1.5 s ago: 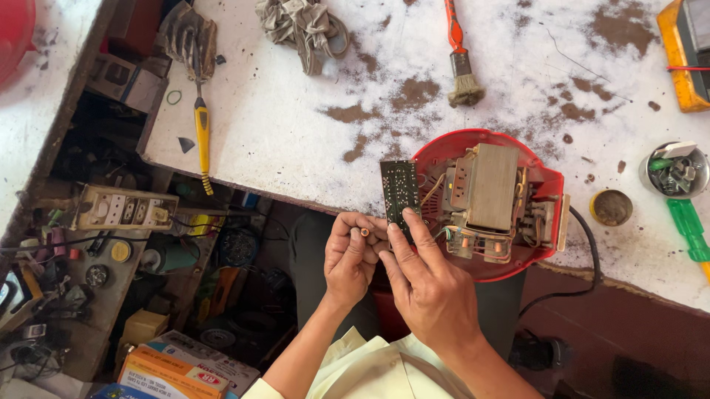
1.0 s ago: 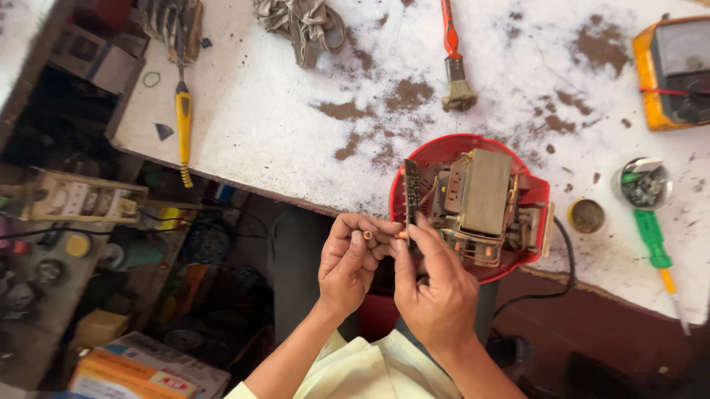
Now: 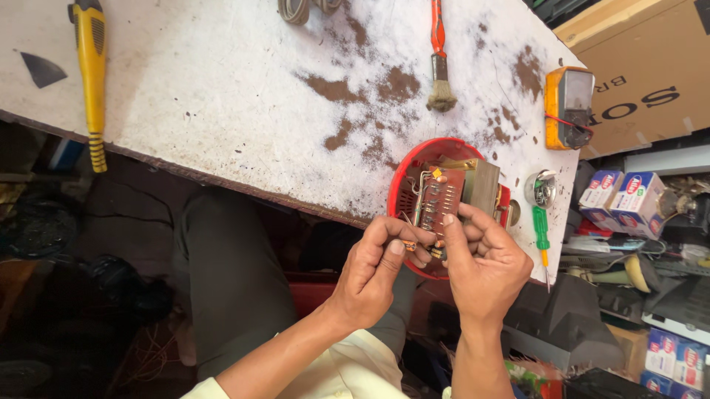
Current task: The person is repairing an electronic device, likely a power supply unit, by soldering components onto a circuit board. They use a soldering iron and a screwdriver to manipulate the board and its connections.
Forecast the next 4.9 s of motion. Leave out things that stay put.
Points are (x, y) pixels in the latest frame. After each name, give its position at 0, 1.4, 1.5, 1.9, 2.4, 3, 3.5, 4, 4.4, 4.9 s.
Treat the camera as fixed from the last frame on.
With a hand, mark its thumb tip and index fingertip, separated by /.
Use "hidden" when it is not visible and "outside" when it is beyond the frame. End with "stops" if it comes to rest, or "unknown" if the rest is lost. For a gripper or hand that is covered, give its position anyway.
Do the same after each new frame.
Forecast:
small orange capacitor: (408, 245) (375, 225) (378, 225) (380, 224) (410, 233) (421, 234) (418, 235) stops
left hand: (402, 241)/(415, 239) (368, 224)/(377, 223) (371, 223)/(380, 221) (375, 222)/(382, 220) (405, 229)/(409, 226) (420, 228)/(417, 221) (419, 230)/(414, 222) stops
right hand: (451, 217)/(459, 203) (407, 247)/(426, 213) (409, 247)/(428, 213) (410, 254)/(431, 215) (412, 255)/(427, 226) (407, 257)/(424, 228) stops

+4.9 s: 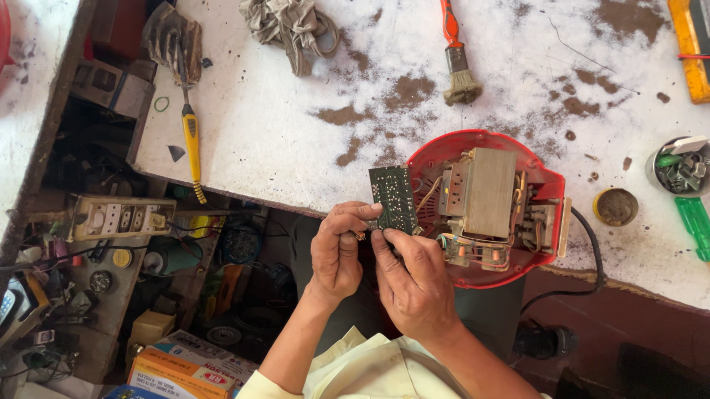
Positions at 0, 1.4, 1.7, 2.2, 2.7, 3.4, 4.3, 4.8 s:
green and brown circuit board: (394, 203) (401, 212) (416, 218) (429, 216) (403, 220) (389, 206) (391, 203) (395, 205)
small orange capacitor: (361, 236) (339, 229) (342, 235) (346, 232) (347, 232) (347, 227) stops
left hand: (354, 232)/(362, 224) (331, 225)/(348, 215) (332, 229)/(351, 227) (334, 227)/(354, 227) (338, 228)/(352, 227) stops
right hand: (382, 260)/(374, 231) (396, 234)/(423, 196) (413, 233)/(426, 208) (431, 237)/(439, 206) (389, 245)/(410, 215) (365, 263)/(384, 229) (373, 259)/(385, 226) (371, 265)/(391, 233)

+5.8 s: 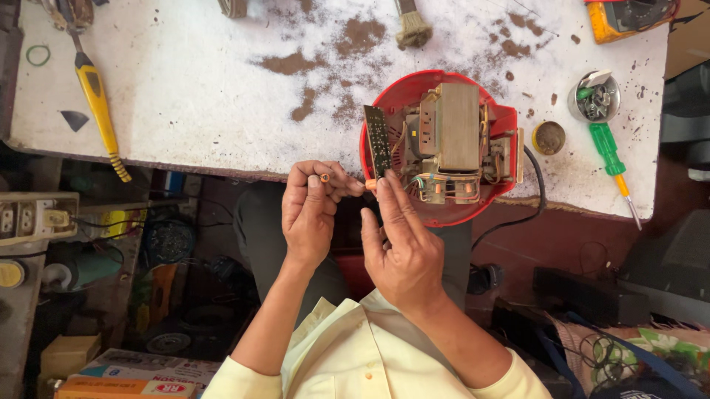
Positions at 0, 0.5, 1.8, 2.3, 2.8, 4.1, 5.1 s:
green and brown circuit board: (377, 145) (375, 161) (393, 164) (397, 160) (397, 161) (398, 158) (362, 153)
small orange capacitor: (324, 177) (320, 183) (318, 190) (319, 188) (319, 188) (318, 186) (310, 184)
left hand: (314, 177)/(329, 175) (309, 183)/(324, 181) (308, 190)/(323, 187) (306, 187)/(323, 184) (308, 188)/(323, 184) (308, 187)/(323, 185) (301, 182)/(313, 177)
right hand: (366, 213)/(384, 177) (384, 217)/(399, 195) (408, 191)/(415, 172) (410, 195)/(418, 171) (411, 194)/(420, 171) (411, 193)/(419, 168) (348, 221)/(349, 186)

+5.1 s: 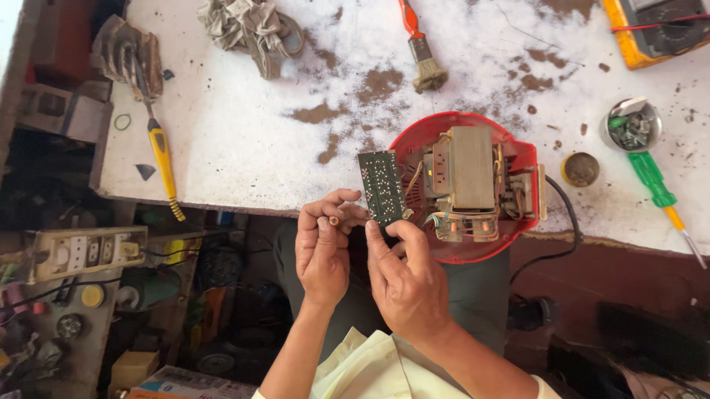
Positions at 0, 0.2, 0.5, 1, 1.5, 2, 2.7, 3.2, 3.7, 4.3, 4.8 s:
small orange capacitor: (334, 221) (344, 225) (350, 223) (350, 224) (356, 226) (356, 225) (336, 225) (336, 220) (347, 206) (342, 195) (343, 193)
left hand: (325, 219)/(337, 214) (335, 221)/(345, 218) (341, 221)/(352, 218) (341, 220)/(353, 219) (346, 223)/(358, 219) (346, 222)/(357, 219) (327, 223)/(341, 220) (325, 216)/(342, 211) (338, 204)/(352, 203) (332, 195)/(346, 194) (334, 193)/(345, 192)
right hand: (372, 254)/(370, 222) (377, 255)/(370, 223) (380, 256)/(372, 224) (378, 256)/(372, 226) (379, 257)/(371, 226) (378, 251)/(376, 224) (379, 233)/(388, 213) (397, 230)/(416, 202) (376, 237)/(388, 216) (376, 252)/(370, 225) (381, 254)/(373, 225)

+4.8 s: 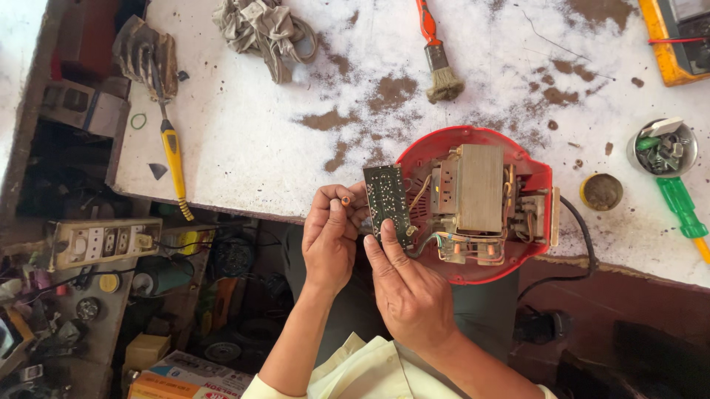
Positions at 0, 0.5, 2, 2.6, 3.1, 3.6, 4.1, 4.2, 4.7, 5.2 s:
green and brown circuit board: (387, 205) (388, 206) (390, 214) (391, 218) (388, 219) (388, 217) (389, 217) (389, 217) (390, 216) (381, 214)
small orange capacitor: (345, 201) (343, 201) (357, 231) (358, 235) (356, 236) (357, 235) (357, 235) (357, 233) (357, 233) (346, 231)
left hand: (335, 200)/(347, 199) (333, 201)/(345, 200) (345, 230)/(358, 223) (346, 231)/(360, 226) (344, 231)/(358, 226) (344, 231)/(357, 227) (344, 231)/(359, 225) (345, 230)/(359, 225) (345, 231)/(358, 225) (335, 230)/(347, 225)
right hand: (381, 265)/(372, 236) (381, 259)/(381, 229) (404, 287)/(402, 274) (405, 287)/(403, 274) (398, 278)/(400, 266) (389, 294)/(390, 283) (375, 313)/(372, 302) (375, 313)/(372, 302) (381, 311)/(377, 298) (371, 267)/(387, 232)

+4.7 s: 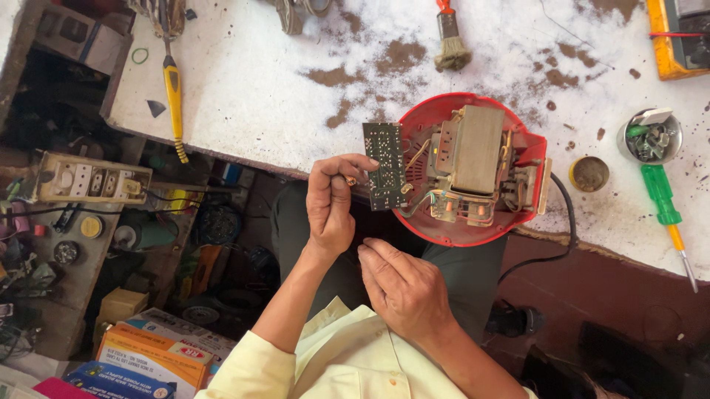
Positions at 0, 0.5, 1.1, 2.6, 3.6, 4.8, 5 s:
green and brown circuit board: (385, 166) (376, 161) (395, 172) (412, 177) stops
small orange capacitor: (351, 181) (340, 176) (366, 152) (385, 143) (390, 144) (389, 145) hidden
left hand: (339, 177)/(352, 173) (330, 174)/(342, 172) (355, 155)/(362, 151) (377, 152)/(378, 138) (383, 149)/(385, 137) (384, 154)/(380, 146) (389, 162)/(385, 149)
right hand: (366, 263)/(364, 248) (361, 214)/(381, 178) (401, 194)/(408, 169) (417, 202)/(427, 159) stops

